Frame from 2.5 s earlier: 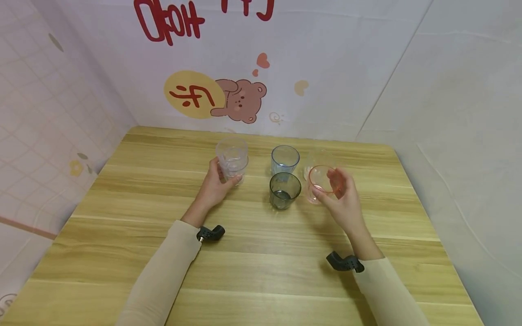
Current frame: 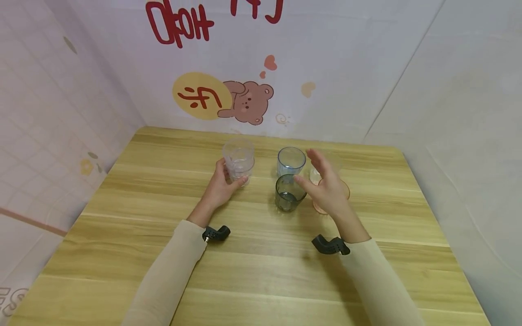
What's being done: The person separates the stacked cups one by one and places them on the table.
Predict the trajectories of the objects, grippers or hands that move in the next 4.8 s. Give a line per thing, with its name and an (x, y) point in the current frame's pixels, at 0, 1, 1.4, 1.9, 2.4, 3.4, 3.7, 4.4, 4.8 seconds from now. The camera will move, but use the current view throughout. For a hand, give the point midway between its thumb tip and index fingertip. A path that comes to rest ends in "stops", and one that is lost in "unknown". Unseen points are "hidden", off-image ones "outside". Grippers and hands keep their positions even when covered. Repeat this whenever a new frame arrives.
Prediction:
clear plastic cup: (239, 155) (239, 155) (239, 155) (237, 156) (239, 156) (259, 142) (275, 144) (299, 154) (313, 164)
right hand: (304, 164) (256, 153) (246, 151) (240, 149) (240, 150) (261, 133) (277, 137) (306, 148) (317, 159)

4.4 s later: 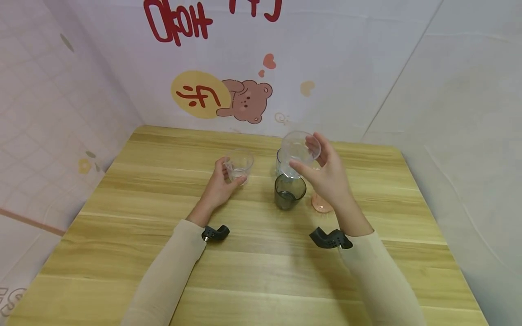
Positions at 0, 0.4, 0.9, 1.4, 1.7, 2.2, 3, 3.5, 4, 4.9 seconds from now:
clear plastic cup: (298, 153) (312, 163) (327, 177) (340, 195) (345, 204) (343, 217) (338, 229) stops
clear plastic cup: (239, 167) (239, 167) (239, 167) (239, 167) (239, 167) (239, 167) (239, 167) (239, 167) (241, 167) (245, 190)
left hand: (236, 167) (236, 167) (236, 167) (236, 168) (236, 167) (236, 168) (236, 168) (236, 167) (238, 164) (240, 185)
right hand: (304, 147) (316, 158) (332, 176) (348, 197) (353, 205) (351, 216) (345, 231) (343, 232) (344, 232) (354, 229)

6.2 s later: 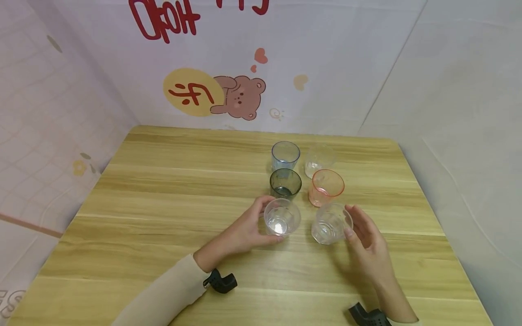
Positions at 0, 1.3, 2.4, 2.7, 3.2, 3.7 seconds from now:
left hand: (280, 219) (236, 184) (222, 179) (223, 181) stops
right hand: (352, 221) (367, 199) (356, 189) unknown

